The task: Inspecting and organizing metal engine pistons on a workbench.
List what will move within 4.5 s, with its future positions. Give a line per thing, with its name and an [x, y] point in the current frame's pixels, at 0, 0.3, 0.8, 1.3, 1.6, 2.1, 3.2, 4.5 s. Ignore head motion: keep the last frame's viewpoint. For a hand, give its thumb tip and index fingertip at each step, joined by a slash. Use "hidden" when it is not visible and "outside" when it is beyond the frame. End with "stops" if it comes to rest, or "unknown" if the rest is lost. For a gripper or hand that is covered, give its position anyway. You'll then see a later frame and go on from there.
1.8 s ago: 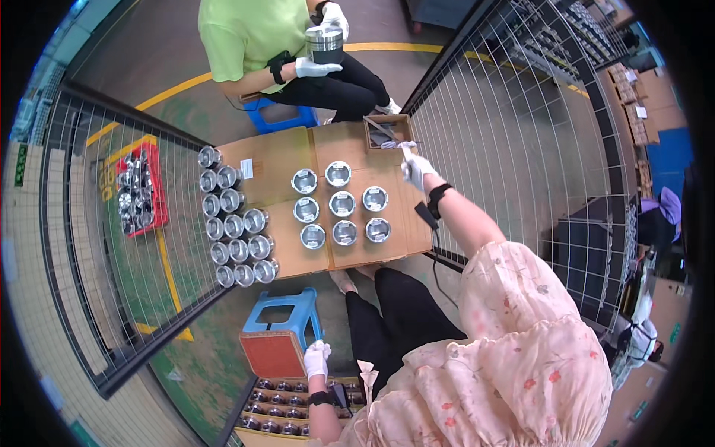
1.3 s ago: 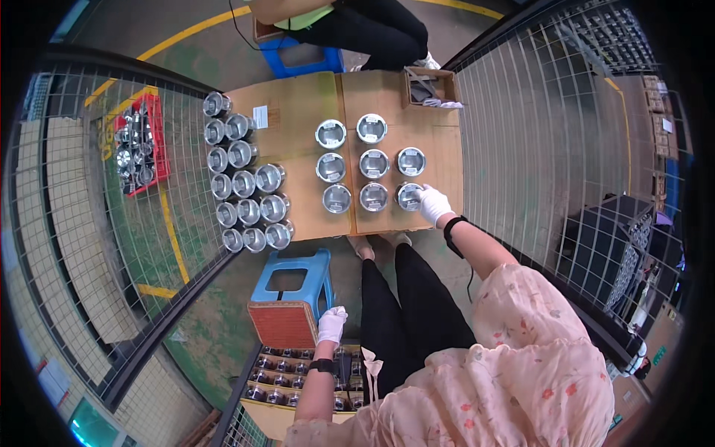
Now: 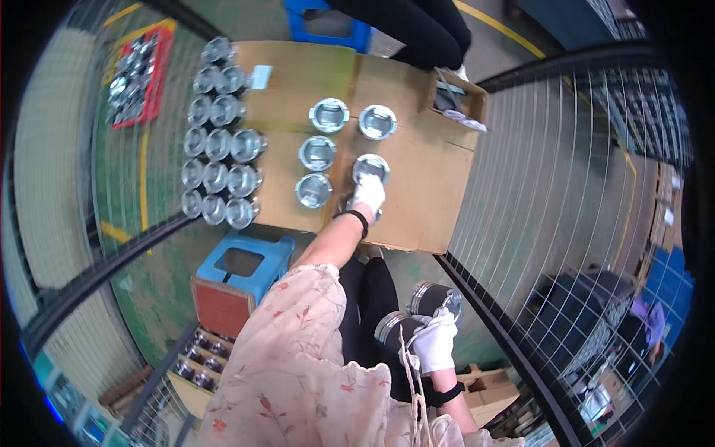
pair of metal pistons: [417, 316] [429, 280] [325, 216] [263, 353] [280, 425] [328, 428] [330, 442] hidden
pair of metal pistons: [364, 187] [331, 269] [277, 427] [345, 433] [360, 425] [362, 424] [355, 442] hidden
left hand: [374, 193]/[370, 189] [331, 268]/[327, 263] [275, 429]/[280, 425] [342, 432]/[343, 432] [357, 428]/[359, 424] [358, 424]/[361, 422] [345, 437]/[347, 436] [292, 256]/[293, 248]
right hand: [420, 328]/[419, 319] [425, 284]/[425, 286] [323, 217]/[326, 198] [259, 359]/[254, 354] [281, 431]/[282, 429] [330, 434]/[328, 432] [335, 443]/[334, 445] [417, 319]/[411, 316]

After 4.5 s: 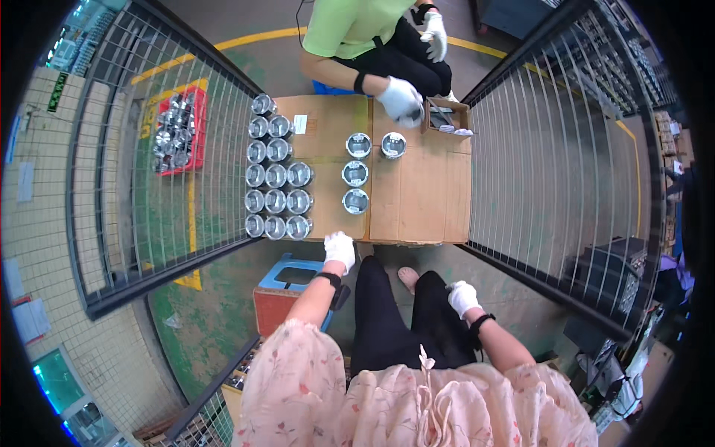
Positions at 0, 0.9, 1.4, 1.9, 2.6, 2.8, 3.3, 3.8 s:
pair of metal pistons: [355, 188] [350, 203] [308, 291] [338, 385] outside outside [398, 446] outside
pair of metal pistons: hidden [391, 166] [397, 167] [421, 210] [351, 307] [317, 390] outside [378, 443]
left hand: [347, 250]/[346, 244] [359, 202]/[358, 200] [318, 301]/[308, 301] [345, 376]/[347, 378] outside outside [404, 440]/[405, 439] [400, 441]/[400, 440]
right hand: [452, 292]/[447, 291] [400, 187]/[397, 180] [390, 157]/[392, 157] [412, 212]/[412, 204] [348, 310]/[348, 303] [318, 392]/[318, 389] outside outside/[382, 443]

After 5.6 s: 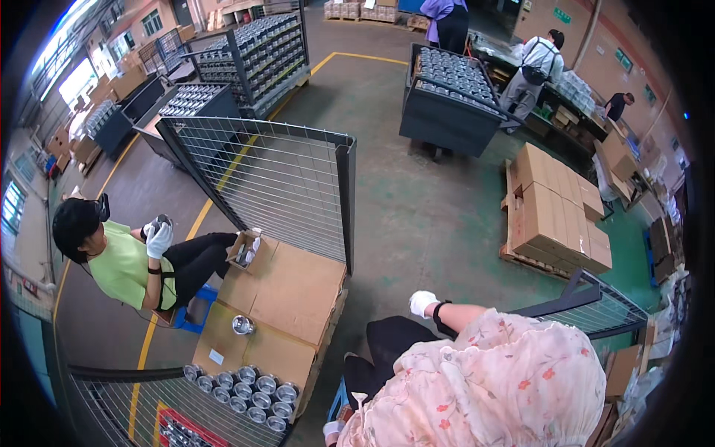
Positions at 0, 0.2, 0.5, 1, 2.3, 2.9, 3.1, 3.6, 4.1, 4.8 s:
metal piston with dark skirt: [267, 384] [267, 384] [267, 384] [267, 384] [267, 384] [267, 384] [267, 384] [273, 380] [292, 359] [407, 399]
left hand: [345, 420]/[342, 422] [307, 416]/[307, 416] [322, 405]/[322, 408] [357, 387]/[359, 389] [361, 381]/[364, 375] [320, 373]/[318, 370] [297, 386]/[294, 386] [263, 375]/[265, 372] [280, 349]/[291, 345] [396, 369]/[404, 368]
right hand: [415, 305]/[417, 306] [422, 328]/[423, 328] [421, 335]/[416, 334] [432, 349]/[426, 347] [404, 364]/[413, 355] [397, 379]/[404, 366] [388, 381]/[393, 366] [384, 369]/[387, 355] [385, 373]/[386, 359] [434, 405]/[409, 398]

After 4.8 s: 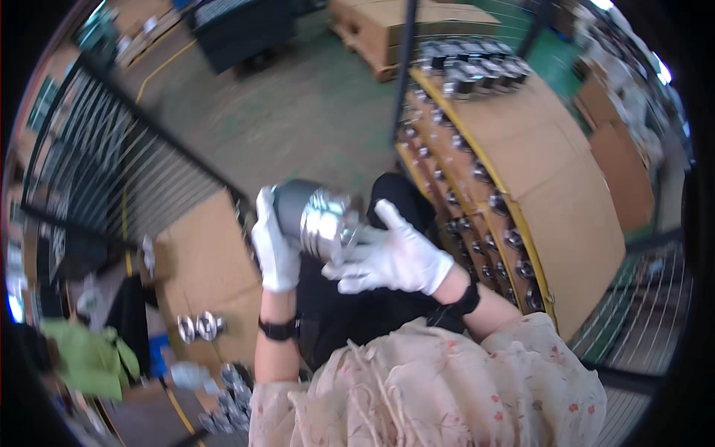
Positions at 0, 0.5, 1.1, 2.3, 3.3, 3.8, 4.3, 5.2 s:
metal piston with dark skirt: [316, 219] [374, 153] [336, 192] [300, 195] [292, 202] [323, 187] [368, 167] [532, 106]
left hand: [273, 199]/[291, 195] [333, 170]/[340, 163] [302, 173]/[323, 172] [283, 218]/[287, 197] [283, 202]/[301, 186] [356, 209]/[282, 167] [379, 186]/[332, 132] [335, 195]/[323, 182]
right hand: [380, 203]/[335, 227] [380, 194]/[389, 128] [358, 205]/[335, 215] [337, 207]/[323, 163] [321, 233]/[335, 175] [350, 139]/[317, 139] [382, 154]/[369, 142] [529, 103]/[526, 117]

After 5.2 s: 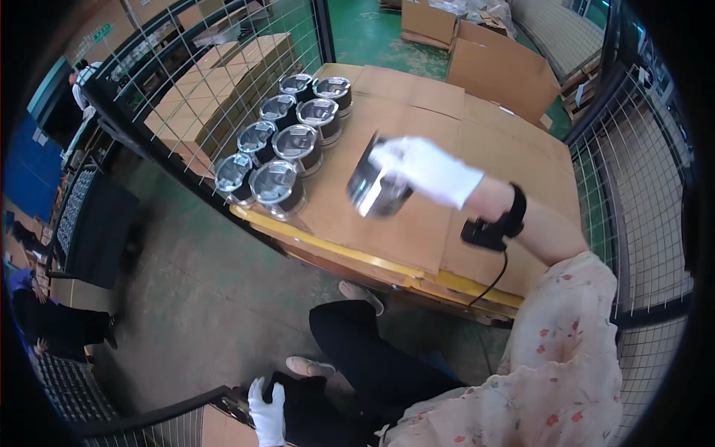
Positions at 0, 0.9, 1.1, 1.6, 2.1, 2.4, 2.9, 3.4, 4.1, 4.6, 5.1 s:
metal piston with dark skirt: [380, 179] [321, 61] [316, 66] [310, 76] stops
metal piston with dark skirt: outside outside outside outside outside outside outside outside [214, 426] [242, 423] [269, 433]
left hand: [279, 388]/[261, 381] [256, 394]/[249, 390] [254, 396]/[247, 395] [277, 439]/[280, 443] [325, 444]/[331, 443] outside outside outside [209, 422]/[210, 410] [207, 411]/[219, 392] [283, 446]/[276, 437]
right hand: [373, 163]/[382, 175] [316, 67]/[320, 66] [307, 71]/[316, 71] [332, 52]/[331, 51] [285, 241]/[273, 224] [286, 365]/[282, 347] [337, 337]/[331, 328] [336, 342]/[330, 338] [298, 419]/[288, 412] [297, 406]/[282, 401] [289, 402]/[261, 383]

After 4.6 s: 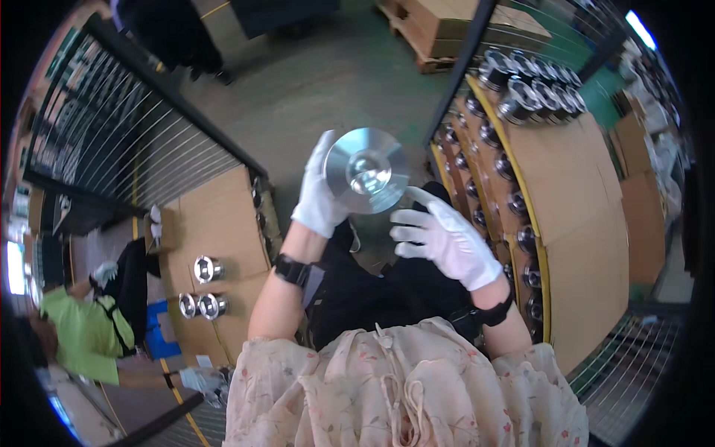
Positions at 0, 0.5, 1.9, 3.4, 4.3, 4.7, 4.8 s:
metal piston with dark skirt: [366, 171] [402, 199] [263, 226] [256, 224] [198, 243] [256, 191] [282, 188]
left hand: [326, 138]/[360, 137] [403, 218]/[392, 209] [244, 202]/[251, 190] [227, 210]/[237, 197] [174, 257]/[180, 239] [220, 186]/[237, 175] [232, 167]/[250, 158]
right hand: [440, 204]/[409, 196] [450, 191]/[415, 165] [359, 97]/[344, 88] [347, 79]/[330, 68] [333, 118]/[302, 103] [334, 192]/[302, 202] [331, 199]/[296, 213]

